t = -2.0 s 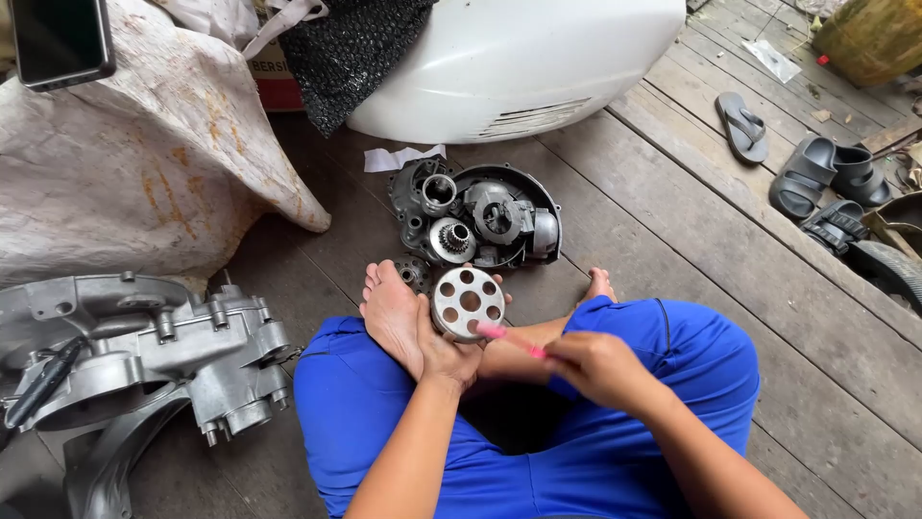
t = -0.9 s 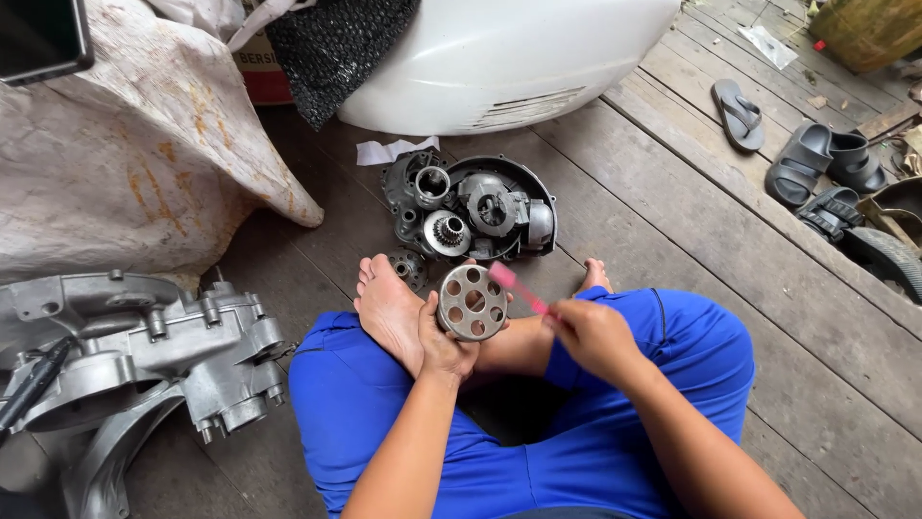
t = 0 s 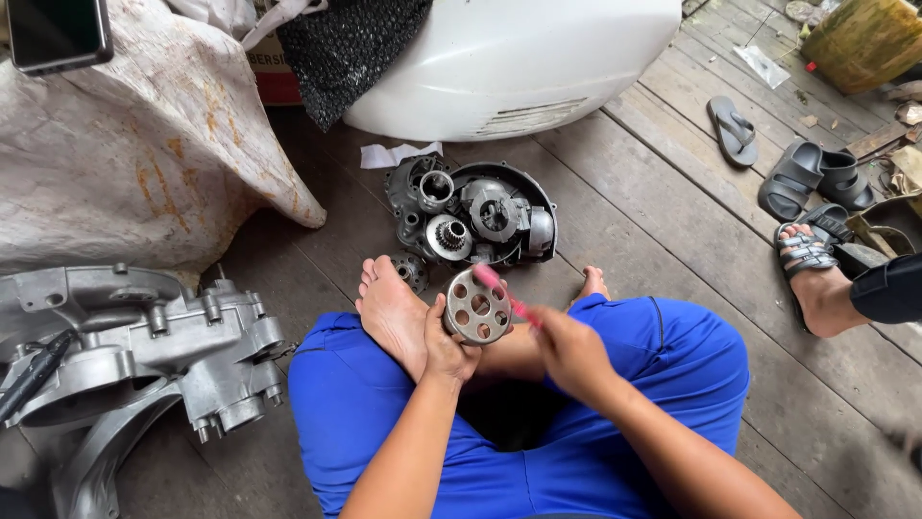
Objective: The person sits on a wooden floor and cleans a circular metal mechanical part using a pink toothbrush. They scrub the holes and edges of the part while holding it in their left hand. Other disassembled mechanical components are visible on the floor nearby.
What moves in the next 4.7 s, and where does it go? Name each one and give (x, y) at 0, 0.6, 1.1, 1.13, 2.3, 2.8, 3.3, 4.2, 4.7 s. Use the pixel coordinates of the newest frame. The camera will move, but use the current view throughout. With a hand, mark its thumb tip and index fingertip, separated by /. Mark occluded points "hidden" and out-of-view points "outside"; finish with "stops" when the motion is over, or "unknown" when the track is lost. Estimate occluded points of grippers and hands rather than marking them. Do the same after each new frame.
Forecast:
pink toothbrush: (521, 310) (511, 330) (519, 321) (520, 309) (521, 309) (516, 323) (510, 341) (507, 339) (507, 349)
right hand: (536, 331)/(527, 317) (524, 344)/(520, 334) (528, 336)/(525, 329) (528, 336)/(526, 329) (529, 333)/(528, 325) (526, 343)/(526, 336) (518, 359)/(519, 352) (521, 356)/(518, 347) (518, 363)/(517, 357)

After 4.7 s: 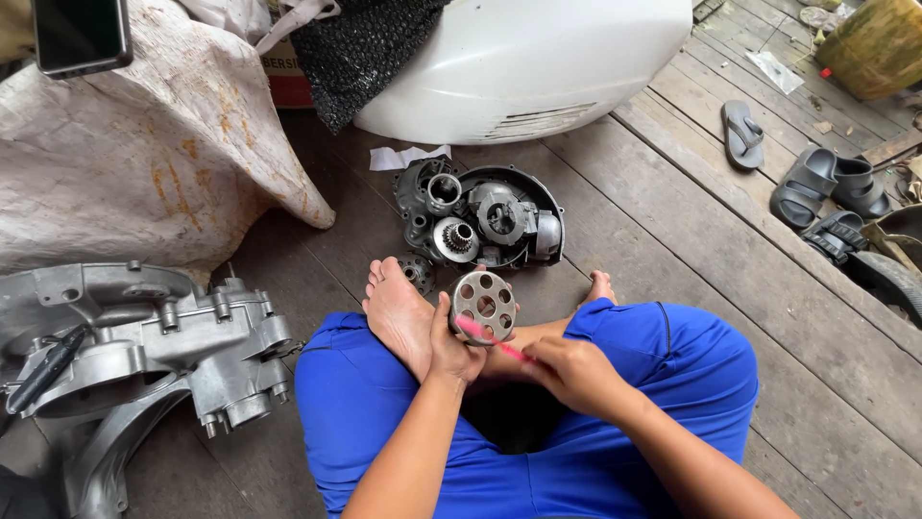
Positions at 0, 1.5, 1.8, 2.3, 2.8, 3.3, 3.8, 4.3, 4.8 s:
round perforated metal clutch basket: (483, 307) (470, 303) (471, 303) (498, 315) (504, 324) (505, 322) (497, 315) (493, 314) (502, 315)
pink toothbrush: (513, 352) (542, 331) (536, 351) (556, 336) (581, 323) (576, 316) (561, 280) (559, 270) (553, 267)
left hand: (444, 273)/(481, 278) (431, 297)/(460, 268) (432, 296)/(465, 266) (494, 319)/(493, 270) (512, 330)/(500, 283) (500, 317)/(507, 280) (466, 289)/(492, 286) stops
right hand: (524, 366)/(523, 361) (555, 352)/(559, 348) (549, 367)/(555, 364) (568, 345)/(567, 341) (608, 337)/(606, 331) (588, 324)/(590, 309) (577, 272)/(577, 268) (574, 257)/(571, 247) (563, 252)/(561, 249)

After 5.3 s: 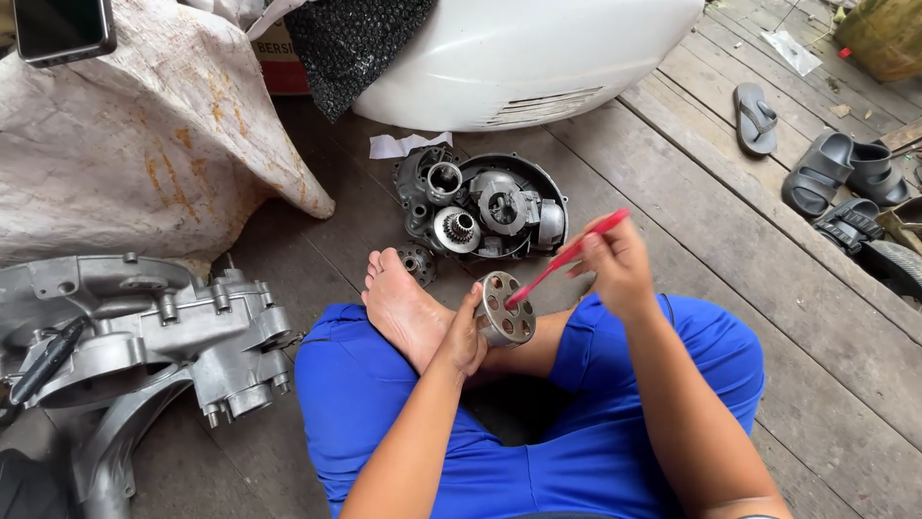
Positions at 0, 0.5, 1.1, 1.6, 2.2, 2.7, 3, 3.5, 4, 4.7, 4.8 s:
round perforated metal clutch basket: (504, 308) (504, 307) (508, 308) (512, 319) (517, 317) (525, 324) (527, 325) (527, 328) (526, 331) (539, 333) (538, 336)
pink toothbrush: (566, 255) (563, 257) (587, 245) (552, 275) (564, 268) (550, 277) (549, 280) (546, 284) (561, 274) (543, 294) (554, 282)
left hand: (478, 279)/(502, 278) (477, 280)/(500, 277) (528, 328)/(494, 266) (543, 355)/(508, 282) (549, 343)/(510, 278) (554, 351)/(524, 287) (554, 354)/(527, 289) (553, 355)/(528, 291) (553, 357)/(531, 300) (553, 363)/(548, 305) (551, 362)/(546, 307)
right hand: (590, 234)/(587, 232) (582, 235)/(584, 233) (613, 225)/(615, 226) (559, 255)/(559, 253) (581, 240)/(582, 242) (559, 248)/(560, 250) (556, 250)/(555, 253) (553, 256)/(550, 254) (568, 247)/(566, 246) (544, 266)/(542, 265) (554, 259)/(552, 260)

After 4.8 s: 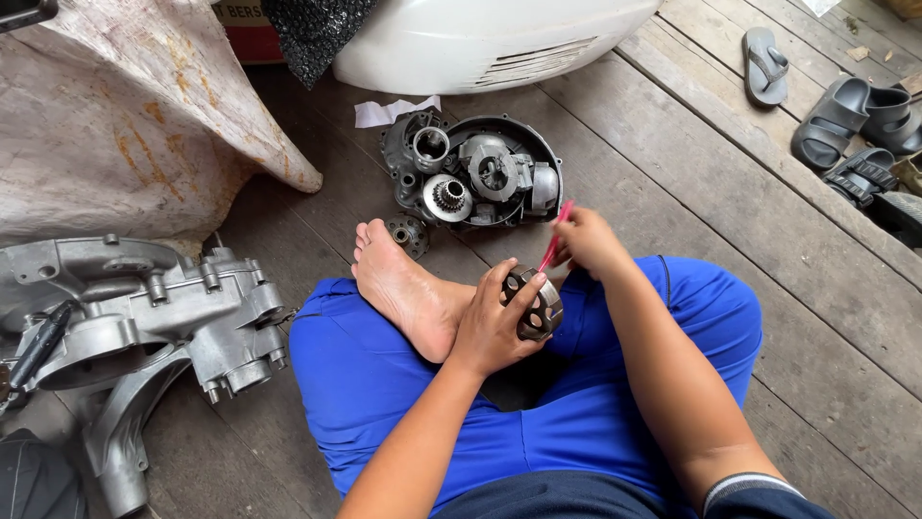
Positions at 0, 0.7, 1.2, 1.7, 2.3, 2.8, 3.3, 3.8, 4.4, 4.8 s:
round perforated metal clutch basket: (534, 304) (496, 277) (491, 274) (479, 270) (483, 276) (487, 271) (480, 281) (492, 279) stops
pink toothbrush: (552, 249) (548, 233) (554, 224) (570, 209) (561, 236) (595, 212) (581, 221) (553, 239) (543, 243) (549, 247)
left hand: (549, 330)/(542, 275) (524, 314)/(483, 240) (497, 285)/(472, 233) (478, 269)/(464, 238) (472, 265)/(473, 239) (468, 260)/(489, 252) (447, 253)/(484, 263) (472, 259)/(491, 262) (478, 268)/(492, 261) (475, 267)/(489, 257)
right hand: (552, 226)/(550, 227) (562, 205)/(559, 202) (577, 201)/(575, 198) (599, 190)/(602, 185) (589, 216)/(589, 212) (626, 198)/(627, 195) (616, 206)/(615, 201) (569, 225)/(568, 220) (562, 223)/(557, 225) (566, 231)/(563, 228)

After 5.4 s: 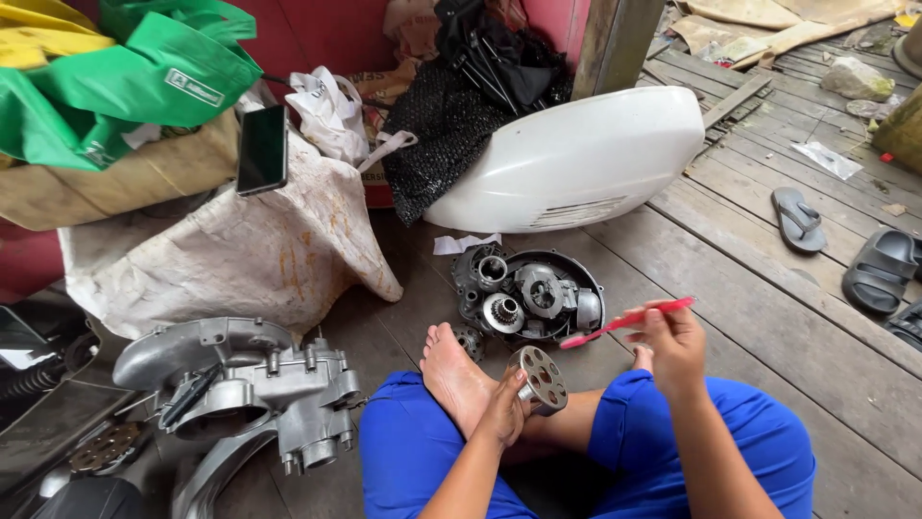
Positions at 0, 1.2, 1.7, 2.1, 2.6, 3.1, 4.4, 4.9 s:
round perforated metal clutch basket: (539, 381) (542, 385) (543, 386) (539, 388) (534, 388) (545, 386) (549, 388) (554, 395)
pink toothbrush: (627, 321) (580, 355) (609, 343) (622, 334) (648, 326) (597, 357) (622, 339) (631, 339)
left hand: (523, 370)/(534, 357) (527, 375)/(539, 358) (526, 378)/(540, 361) (523, 384)/(530, 365) (511, 381)/(525, 375) (538, 394)/(534, 354) (570, 420)/(529, 352) (583, 433)/(547, 358)
right hand: (652, 313)/(644, 308) (586, 348)/(578, 347) (629, 328)/(621, 329) (644, 325)/(638, 325) (678, 315)/(681, 311) (608, 346)/(611, 339) (643, 323)/(647, 325) (650, 316)/(649, 317)

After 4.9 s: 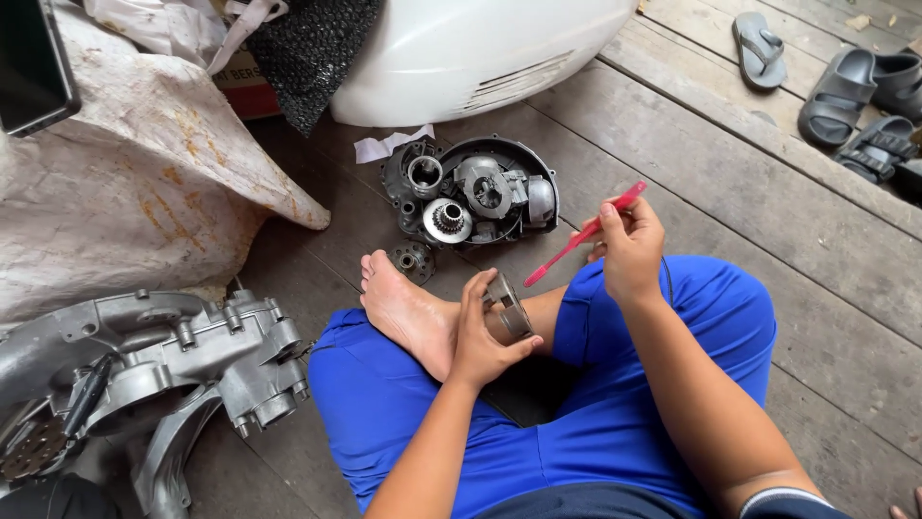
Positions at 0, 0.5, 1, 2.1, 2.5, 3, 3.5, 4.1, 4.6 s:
pink toothbrush: (586, 234) (604, 227) (566, 246) (545, 264) (541, 267) (555, 255) (606, 220) (636, 306) (574, 333)
left hand: (543, 344)/(496, 272) (550, 339)/(501, 269) (538, 330)/(495, 268) (538, 331)/(498, 275) (542, 335)/(507, 284) (545, 333)/(510, 278) (528, 317)/(520, 283) (509, 306)/(513, 296) (496, 278)/(510, 262)
right hand: (606, 204)/(605, 205) (624, 199)/(627, 200) (576, 221)/(580, 222) (549, 235)/(551, 236) (543, 239)/(547, 240) (565, 225)/(569, 221) (625, 196)/(639, 200) (667, 325)/(659, 315) (619, 366)/(591, 339)

